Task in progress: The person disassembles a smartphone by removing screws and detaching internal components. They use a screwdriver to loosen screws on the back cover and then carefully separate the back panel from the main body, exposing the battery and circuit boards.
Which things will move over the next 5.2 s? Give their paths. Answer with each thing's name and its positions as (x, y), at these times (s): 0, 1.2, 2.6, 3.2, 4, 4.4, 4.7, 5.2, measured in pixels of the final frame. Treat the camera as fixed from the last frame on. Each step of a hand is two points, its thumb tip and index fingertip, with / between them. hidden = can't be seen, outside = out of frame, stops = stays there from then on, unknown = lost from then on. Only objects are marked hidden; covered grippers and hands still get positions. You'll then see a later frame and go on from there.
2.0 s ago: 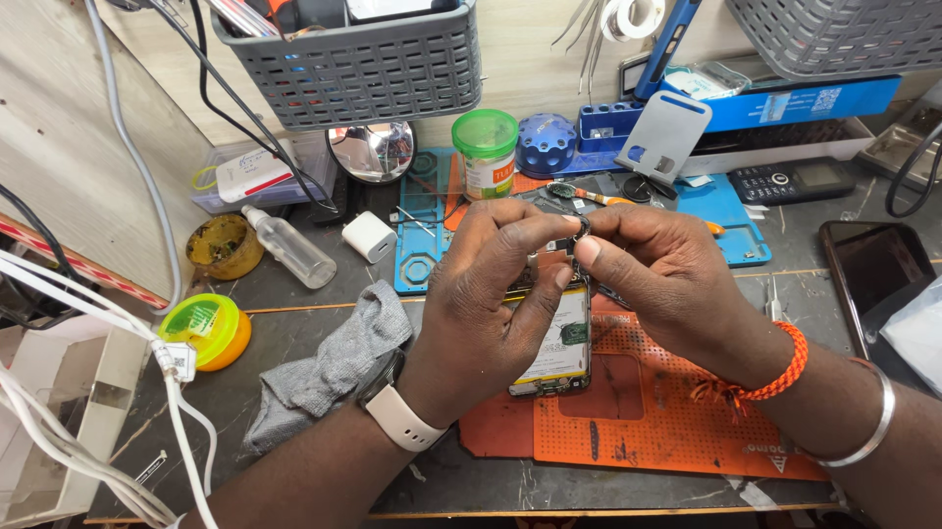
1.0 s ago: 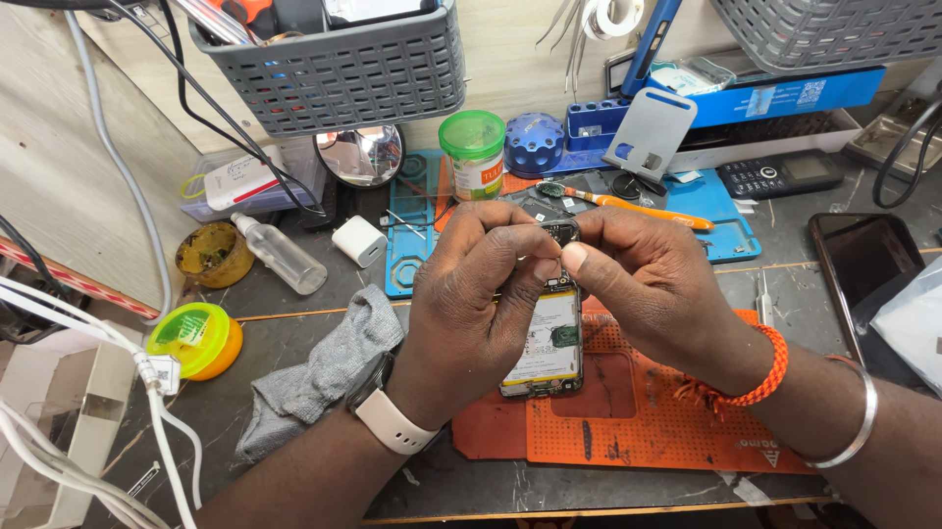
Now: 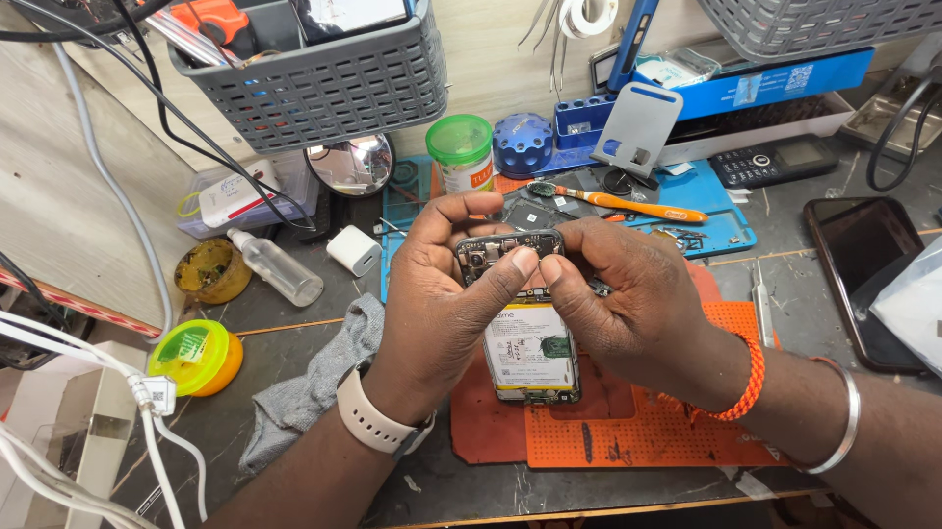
opened smartphone with exposed battery and circuit board: (523, 316) (523, 332) stops
left hand: (523, 261)/(501, 202) (521, 285)/(493, 185) (528, 293)/(494, 190) (525, 282)/(491, 184) (524, 282)/(490, 173) (521, 285)/(490, 176) (520, 288)/(488, 177) (521, 290)/(486, 186)
right hand: (547, 269)/(543, 260) (539, 297)/(549, 274) stops

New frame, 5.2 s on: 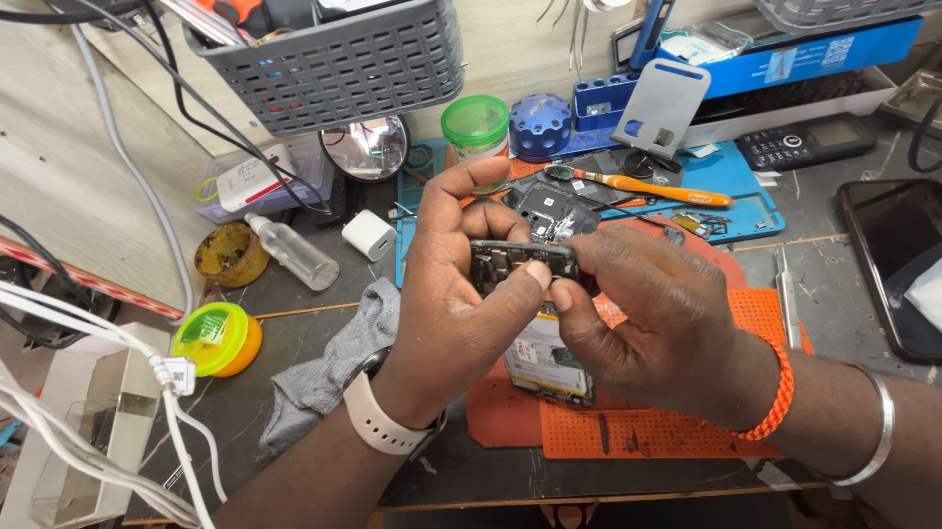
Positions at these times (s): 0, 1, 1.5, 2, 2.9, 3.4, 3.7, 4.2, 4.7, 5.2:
opened smartphone with exposed battery and circuit board: (542, 323) (534, 286) (522, 255) (521, 252) (546, 294) (512, 258) (513, 260) (505, 263) (513, 272) (531, 280)
left hand: (535, 278)/(499, 170) (537, 246)/(517, 214) (556, 271)/(533, 238) (546, 263)/(523, 229) (548, 253)/(518, 229) (551, 251)/(513, 233) (553, 258)/(510, 242) (537, 250)/(507, 237) (544, 259)/(520, 241) (559, 271)/(533, 251)
right hand: (559, 289)/(564, 261) (577, 223)/(546, 217) (590, 227)/(559, 221) (579, 235)/(554, 225) (571, 248)/(541, 229) (570, 249)/(542, 238) (576, 243)/(543, 239) (562, 253)/(540, 243) (571, 247)/(550, 239) (586, 245)/(555, 249)

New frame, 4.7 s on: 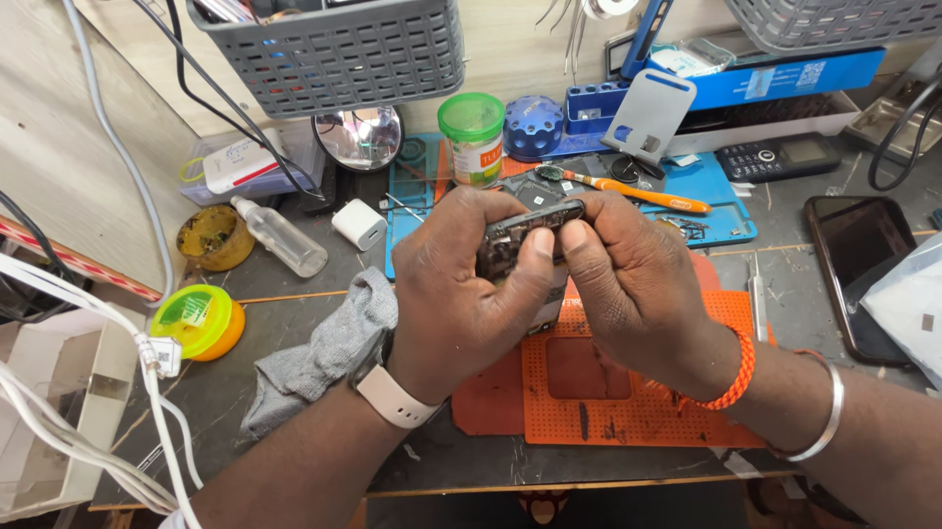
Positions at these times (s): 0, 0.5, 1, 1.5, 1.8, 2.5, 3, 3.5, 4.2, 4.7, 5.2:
opened smartphone with exposed battery and circuit board: (512, 247) (530, 256) (526, 258) (518, 253) (518, 254) (519, 258) (519, 255) (503, 272) stops
left hand: (545, 234)/(523, 216) (559, 246)/(535, 225) (556, 251)/(534, 235) (548, 246)/(526, 229) (545, 247)/(523, 231) (551, 249)/(525, 232) (548, 253)/(529, 231) (528, 256)/(513, 231) (526, 250)/(510, 227) (529, 257)/(512, 229) (522, 254)/(509, 229)
right hand: (570, 226)/(548, 219) (584, 225)/(553, 228) (581, 229)/(551, 239) (573, 223)/(543, 228) (574, 227)/(540, 226) (575, 229)/(541, 234) (570, 226)/(540, 229) (556, 253)/(541, 244) (549, 250)/(532, 242) (548, 254)/(540, 237) (545, 260)/(541, 244)

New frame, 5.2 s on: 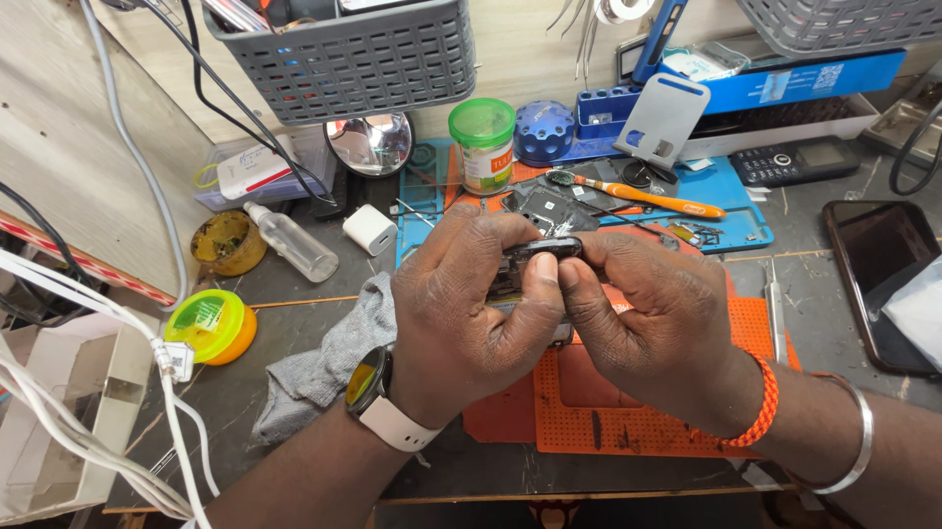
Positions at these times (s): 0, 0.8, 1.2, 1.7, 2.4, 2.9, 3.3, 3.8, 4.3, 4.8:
opened smartphone with exposed battery and circuit board: (514, 278) (513, 273) (517, 275) (528, 274) (531, 277) (522, 273) (524, 266) (516, 274) (521, 280) (532, 289)
left hand: (540, 263)/(527, 238) (540, 258)/(524, 236) (548, 259)/(530, 235) (557, 265)/(551, 235) (563, 268)/(557, 236) (551, 258)/(538, 237) (551, 260)/(550, 218) (545, 267)/(538, 240) (551, 277)/(538, 254) (565, 296)/(552, 272)
right hand: (562, 269)/(558, 253) (567, 269)/(556, 246) (566, 275)/(560, 251) (576, 276)/(583, 261) (582, 277)/(580, 262) (573, 265)/(577, 254) (578, 258)/(574, 246) (568, 272)/(569, 256) (574, 281)/(571, 266) (589, 287)/(586, 279)

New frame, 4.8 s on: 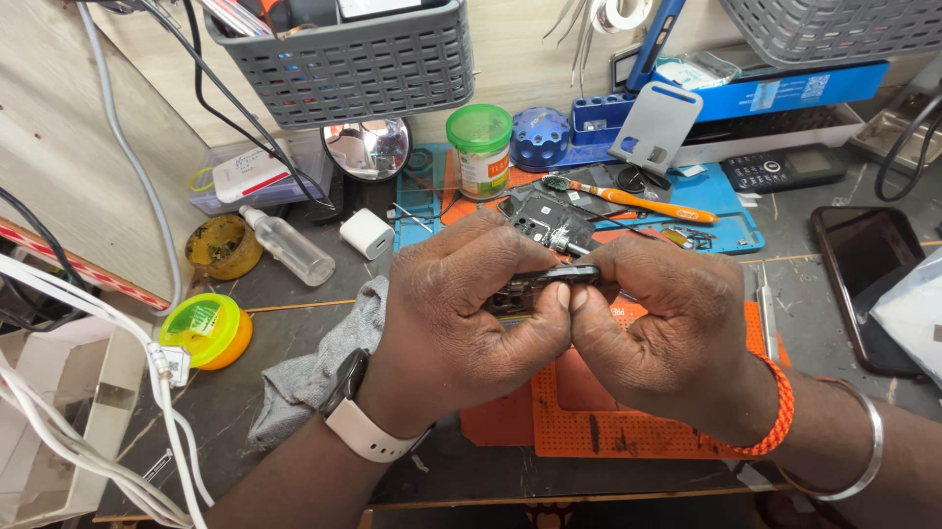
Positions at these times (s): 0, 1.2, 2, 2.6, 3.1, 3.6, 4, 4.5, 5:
opened smartphone with exposed battery and circuit board: (527, 294) (515, 286) (524, 285) (523, 282) (521, 279) (526, 274) (518, 272) (514, 265) (532, 290)
left hand: (560, 300)/(546, 277) (545, 285)/(533, 256) (553, 283)/(538, 253) (552, 279)/(536, 247) (550, 273)/(534, 245) (553, 269)/(539, 242) (550, 263)/(531, 235) (555, 254)/(517, 244) (532, 238)/(504, 199)
right hand: (583, 291)/(580, 284) (567, 288)/(568, 276) (573, 287)/(564, 279) (571, 286)/(562, 272) (567, 282)/(560, 278) (568, 273)/(559, 271) (574, 273)/(553, 268) (560, 279)/(548, 269) (567, 254)/(544, 245)

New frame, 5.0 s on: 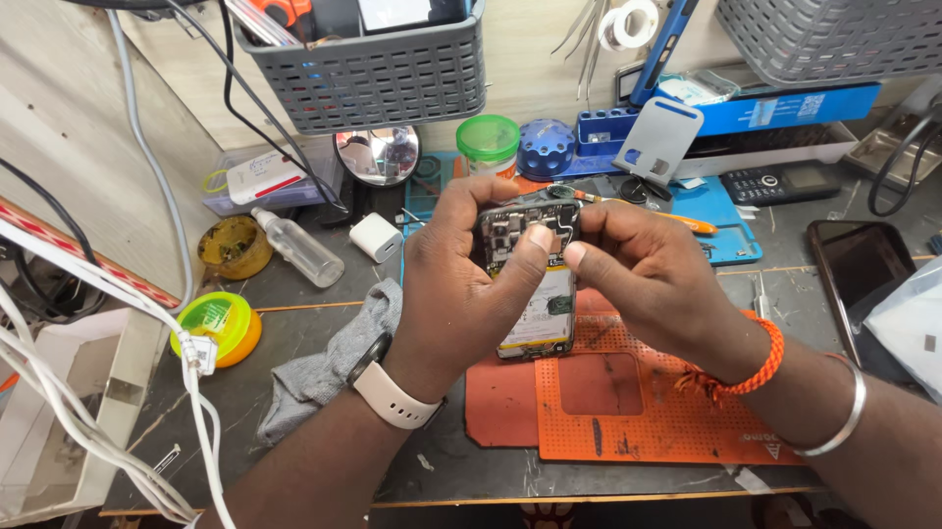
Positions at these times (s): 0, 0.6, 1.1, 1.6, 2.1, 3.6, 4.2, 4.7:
opened smartphone with exposed battery and circuit board: (542, 287) (550, 284) (551, 288) (556, 290) (558, 289) (561, 287) (559, 291) (531, 260)
left hand: (543, 235)/(517, 198) (550, 237)/(529, 207) (549, 243)/(530, 213) (556, 247)/(537, 213) (555, 250)/(535, 216) (556, 249)/(540, 211) (566, 245)/(536, 222) (576, 252)/(536, 229)
right hand: (575, 253)/(553, 245) (590, 237)/(562, 236) (590, 243)/(557, 233) (593, 241)/(571, 235) (591, 242)/(572, 239) (593, 244)/(570, 235) (590, 255)/(574, 242) (579, 252)/(572, 242)

